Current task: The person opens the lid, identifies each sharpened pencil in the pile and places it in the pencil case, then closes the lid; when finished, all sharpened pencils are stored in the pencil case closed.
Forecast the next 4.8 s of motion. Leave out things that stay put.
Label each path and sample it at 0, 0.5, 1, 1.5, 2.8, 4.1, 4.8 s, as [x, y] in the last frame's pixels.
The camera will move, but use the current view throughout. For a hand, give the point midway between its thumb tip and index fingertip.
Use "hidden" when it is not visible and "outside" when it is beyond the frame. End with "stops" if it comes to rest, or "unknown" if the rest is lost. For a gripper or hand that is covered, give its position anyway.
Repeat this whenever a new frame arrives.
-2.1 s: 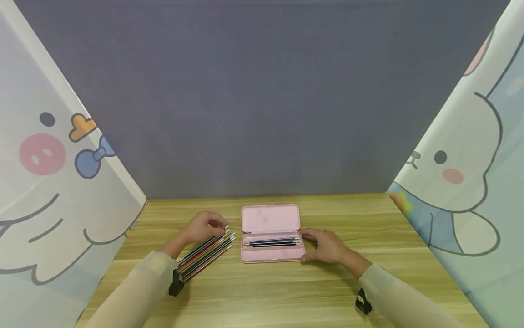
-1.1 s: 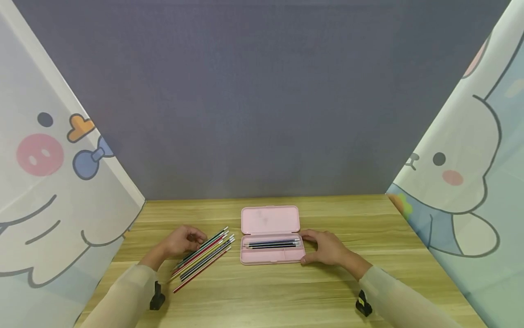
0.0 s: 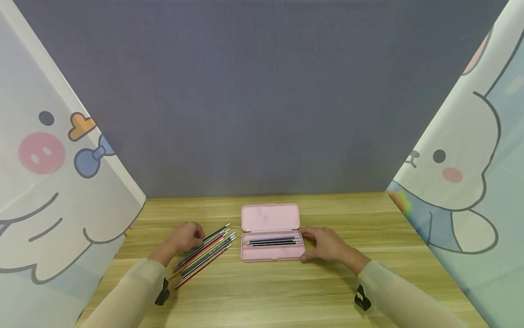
dark striped pencil: [204, 240] [221, 222] [259, 231] [272, 238] stops
left hand: [197, 247] [212, 227] [248, 236] [265, 245] [240, 233] [199, 249] [198, 249]

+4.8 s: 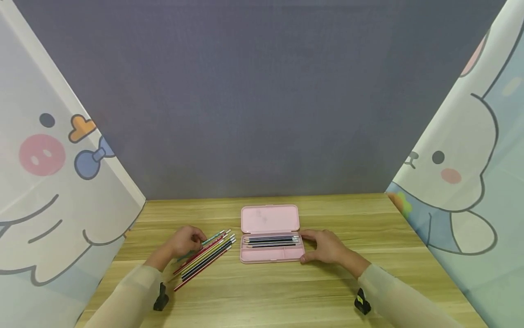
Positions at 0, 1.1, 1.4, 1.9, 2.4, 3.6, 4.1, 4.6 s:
teal pencil: [201, 247] [246, 233] [265, 235] [272, 241] stops
left hand: [198, 250] [244, 237] [261, 241] [271, 247] [273, 248] [214, 239] [204, 248] [203, 251]

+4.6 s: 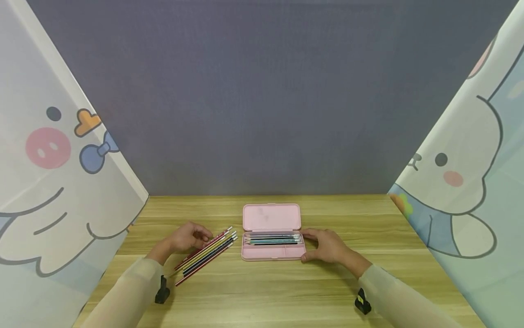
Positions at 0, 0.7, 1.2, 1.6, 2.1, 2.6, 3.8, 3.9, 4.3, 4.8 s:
red pencil: [203, 249] [207, 240] [220, 233] [248, 233] [273, 236] stops
left hand: [204, 247] [203, 246] [212, 239] [241, 239] [266, 242] [269, 242] [242, 213] [242, 214] [242, 212] [240, 217]

